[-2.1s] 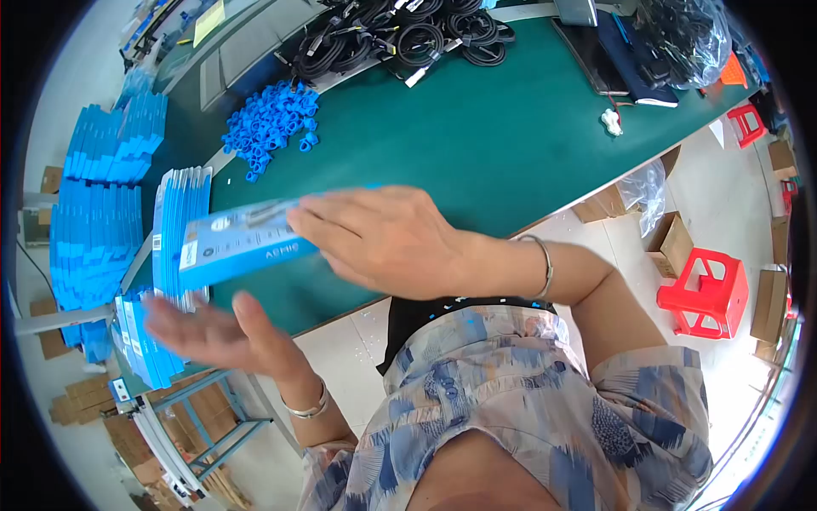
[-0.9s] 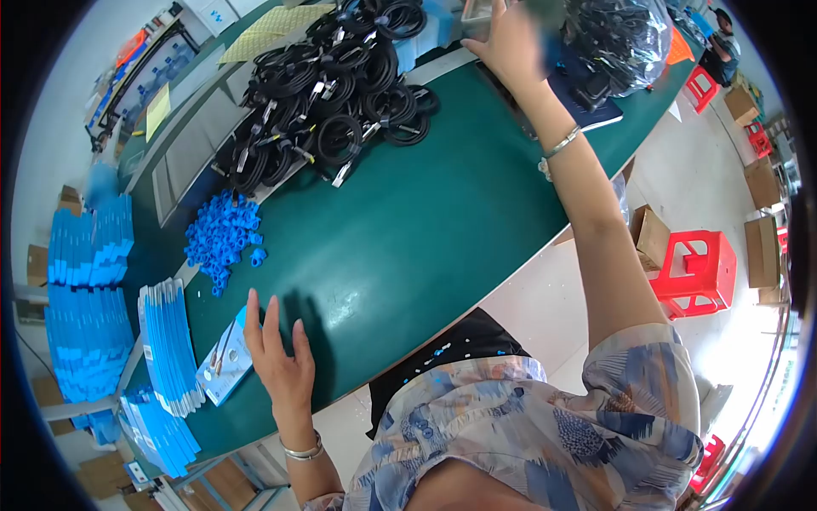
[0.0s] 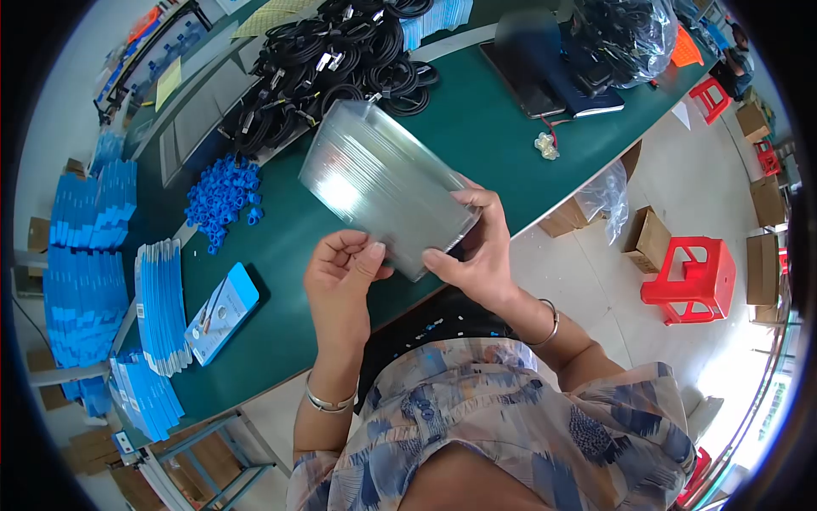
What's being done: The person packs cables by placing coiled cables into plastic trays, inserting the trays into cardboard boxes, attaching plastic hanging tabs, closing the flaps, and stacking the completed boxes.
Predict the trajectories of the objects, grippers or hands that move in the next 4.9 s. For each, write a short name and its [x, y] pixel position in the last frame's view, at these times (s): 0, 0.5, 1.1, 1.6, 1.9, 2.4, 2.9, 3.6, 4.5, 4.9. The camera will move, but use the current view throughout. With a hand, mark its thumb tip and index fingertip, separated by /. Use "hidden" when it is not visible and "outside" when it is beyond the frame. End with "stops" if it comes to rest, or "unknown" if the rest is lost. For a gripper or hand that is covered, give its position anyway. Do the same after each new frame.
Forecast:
stack of clear plastic trays: [387, 187] [447, 124] [426, 62] [411, 112] stops
clear plastic tray: hidden [329, 262] [323, 269] [322, 298] [322, 298] [322, 298] [322, 298] [322, 298] [338, 296] [318, 290]
coiled black cable: [342, 100] [342, 100] [342, 100] [295, 178] [270, 305] [289, 306] [333, 292] [349, 290] [334, 282] [328, 282]
left hand: [375, 242]/[363, 234] [323, 291]/[314, 280] [313, 295]/[315, 284] [282, 318]/[264, 290] [253, 328]/[270, 254] [306, 304]/[285, 296] [342, 300]/[301, 264] [342, 304]/[332, 271] [320, 285]/[325, 260] [256, 301]/[215, 269]
right hand: [428, 252]/[455, 191] [484, 174]/[506, 138] [459, 77]/[460, 34] [311, 183]/[305, 182] [289, 302]/[285, 304] [305, 290]/[288, 245] [330, 307]/[314, 274] [354, 306]/[344, 287] [354, 326]/[337, 287] [365, 311]/[339, 289]

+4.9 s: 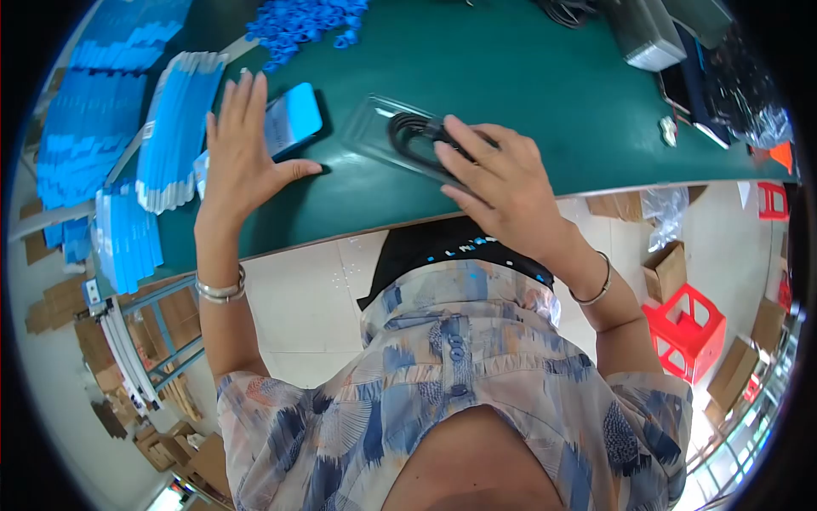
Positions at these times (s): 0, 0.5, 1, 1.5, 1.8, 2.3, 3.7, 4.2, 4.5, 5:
blue cardboard cable box: [266, 135] [281, 165] [312, 148] [325, 130] [325, 168] [401, 134] [381, 151] [261, 180] [248, 198] [115, 213]
clear plastic tray: [415, 141] [390, 175] [413, 124] [366, 148] [330, 169] hidden hidden hidden hidden hidden
coiled black cable: [424, 138] [387, 175] [402, 127] [362, 155] [330, 179] hidden hidden hidden hidden hidden
left hand: [311, 135]/[277, 76] [332, 199]/[293, 123] [369, 196]/[333, 108] [386, 204]/[343, 104] [273, 245]/[323, 116] [425, 164]/[390, 59] [409, 170]/[366, 102] [239, 247]/[246, 202] [275, 188]/[216, 165] [120, 221]/[87, 222]
right hand: [454, 190]/[443, 149] [435, 214]/[420, 185] [414, 152]/[459, 48] [325, 234]/[311, 119] [393, 108]/[350, 86] [416, 84]/[387, 78] [380, 159]/[369, 91] [415, 138]/[404, 121] [406, 142]/[387, 129] [402, 136]/[389, 125]

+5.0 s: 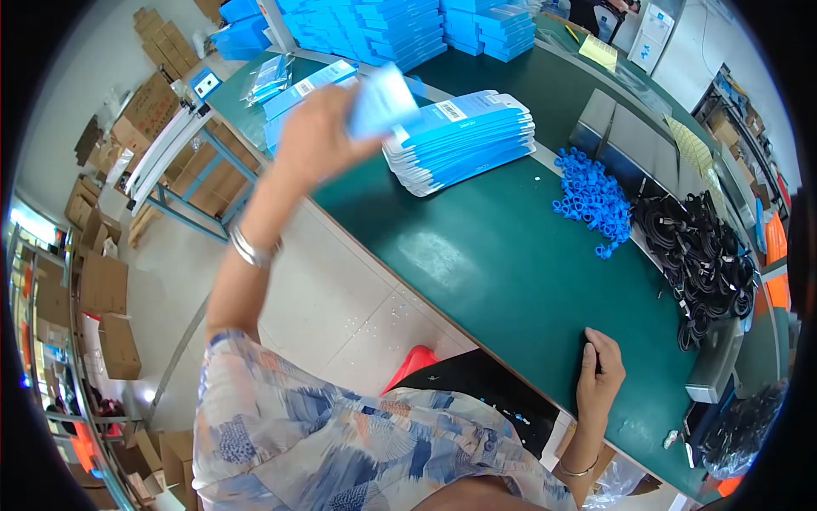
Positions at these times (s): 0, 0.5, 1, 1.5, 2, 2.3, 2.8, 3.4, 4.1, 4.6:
blue cardboard cable box: [364, 109] [305, 77] hidden hidden hidden hidden hidden hidden hidden hidden
blue cardboard cable box: [457, 112] [457, 112] [456, 111] [595, 300] [564, 320] [560, 312] [530, 334] [534, 335] [554, 362] [551, 359]
blue plastic hanging tab: hidden hidden hidden hidden hidden hidden hidden [617, 251] [599, 327] [590, 324]
left hand: [389, 137]/[359, 82] [334, 73]/[311, 58] [487, 137]/[462, 93] [598, 331]/[586, 249] [610, 327]/[605, 305] [588, 323]/[586, 309] [562, 327]/[556, 319] [565, 325]/[555, 322] [588, 333]/[599, 322] [586, 326]/[584, 317]
right hand: [589, 347]/[589, 335] [590, 342]/[590, 329] [587, 349]/[589, 334] [552, 352]/[568, 325] [553, 371]/[560, 342] [586, 360]/[582, 359] [626, 284]/[626, 282] [614, 261]/[615, 253] [606, 337]/[603, 331] [593, 336]/[593, 332]

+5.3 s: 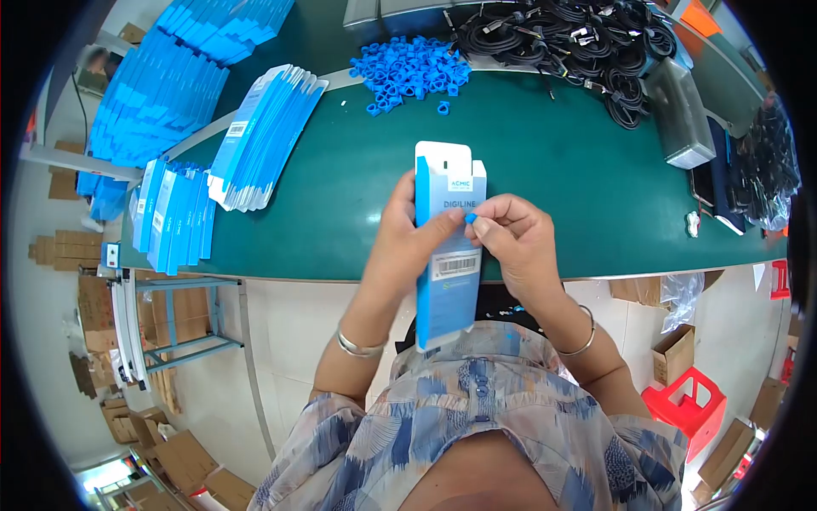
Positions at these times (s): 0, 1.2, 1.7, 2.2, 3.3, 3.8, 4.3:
blue cardboard cable box: [448, 243] [524, 249] [519, 258] [493, 272] [479, 259] [486, 248] [486, 268]
blue plastic hanging tab: [470, 218] [506, 192] [513, 201] [496, 215] [441, 207] [474, 177] [503, 203]
left hand: [459, 213]/[443, 179] [497, 256]/[496, 183] [504, 270]/[493, 193] [455, 216]/[460, 200] [431, 200]/[440, 181] [442, 209]/[442, 188] [472, 216]/[463, 192]
right hand: [477, 226]/[470, 220] [515, 203]/[523, 206] [508, 206]/[512, 210] [499, 211]/[506, 214] [477, 246]/[475, 197] [487, 220]/[494, 189] [512, 204]/[507, 192]

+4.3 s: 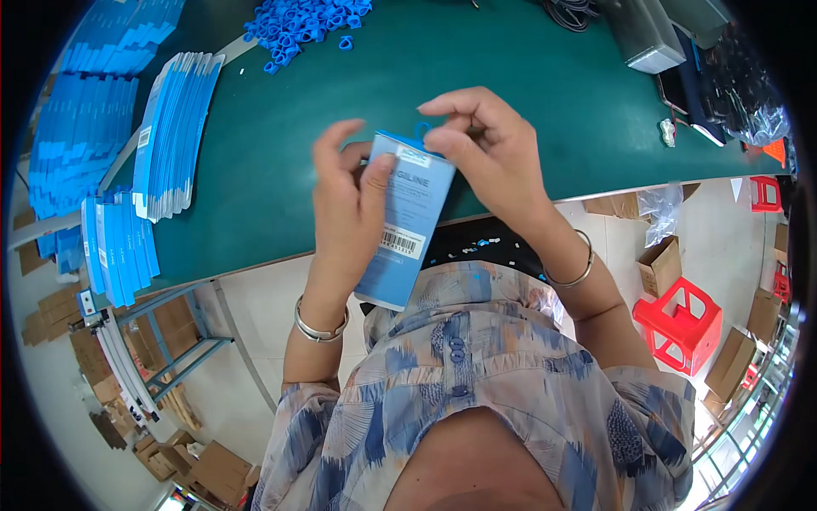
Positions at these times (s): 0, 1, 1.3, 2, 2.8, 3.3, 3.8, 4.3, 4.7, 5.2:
stack of clear plastic trays: [643, 34] [643, 34] [643, 34] [643, 34] [643, 34] [644, 1] [591, 86] [544, 82] [556, 96] [637, 23]
blue cardboard cable box: [403, 220] [391, 190] [396, 194] [386, 186] [327, 157] [293, 154] [280, 151] stops
left hand: [388, 156]/[374, 130] [425, 194]/[375, 134] [431, 202]/[380, 138] [424, 192]/[387, 106] [213, 245]/[110, 237] [338, 150]/[315, 110] [541, 128]/[539, 92] [510, 132]/[496, 124] [534, 129]/[520, 127] [456, 115]/[453, 118]
right hand: [432, 131]/[425, 117] [407, 130]/[395, 106] [414, 135]/[402, 112] [444, 166]/[437, 139] [404, 212]/[372, 128] [625, 10]/outside [616, 148]/[632, 104] [584, 157]/[602, 105] [602, 126]/[601, 87] [664, 31]/[661, 35]

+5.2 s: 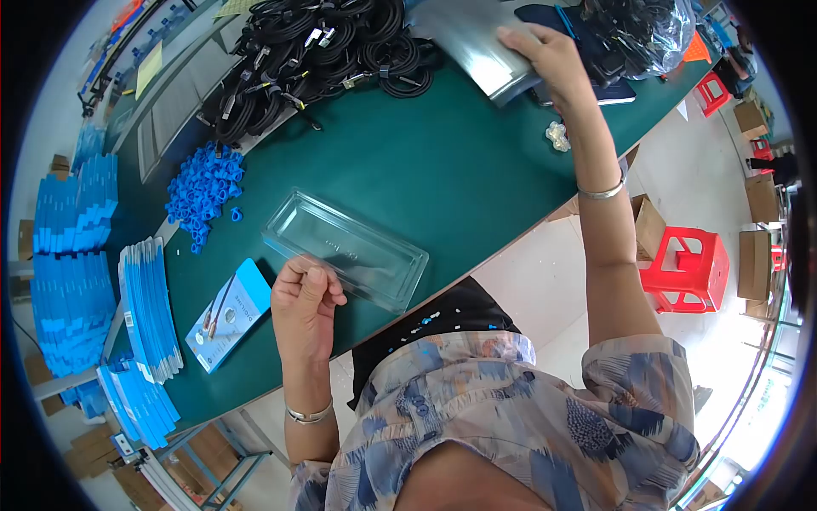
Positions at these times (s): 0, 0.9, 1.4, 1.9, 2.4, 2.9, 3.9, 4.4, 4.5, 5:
stack of clear plastic trays: [475, 41] [421, 154] [455, 125] [474, 76] stops
clear plastic tray: [346, 250] [337, 222] stops
clear plastic tray: hidden hidden [410, 174] [318, 337] [302, 300] [302, 300] [302, 300] [330, 282] [339, 268] [349, 260]
coiled black cable: hidden hidden hidden [358, 128] [351, 136] [280, 348] [250, 341] [331, 272] [344, 256] [354, 255]
left hand: [316, 269]/[316, 271] [408, 204]/[399, 191] [416, 187]/[399, 186] [313, 366]/[299, 355] [323, 310]/[303, 289] [230, 344]/[258, 289] [197, 336]/[245, 351] [313, 295]/[291, 267] [337, 300]/[324, 271] [350, 280]/[338, 256]
right hand: [502, 32]/[507, 35] [459, 206]/[479, 146] [476, 185]/[497, 123] [437, 61]/[434, 28] [371, 123]/[342, 106] [308, 332]/[279, 318] [307, 362]/[277, 344] [363, 257]/[337, 245] [369, 240]/[343, 229] [366, 265]/[341, 221]

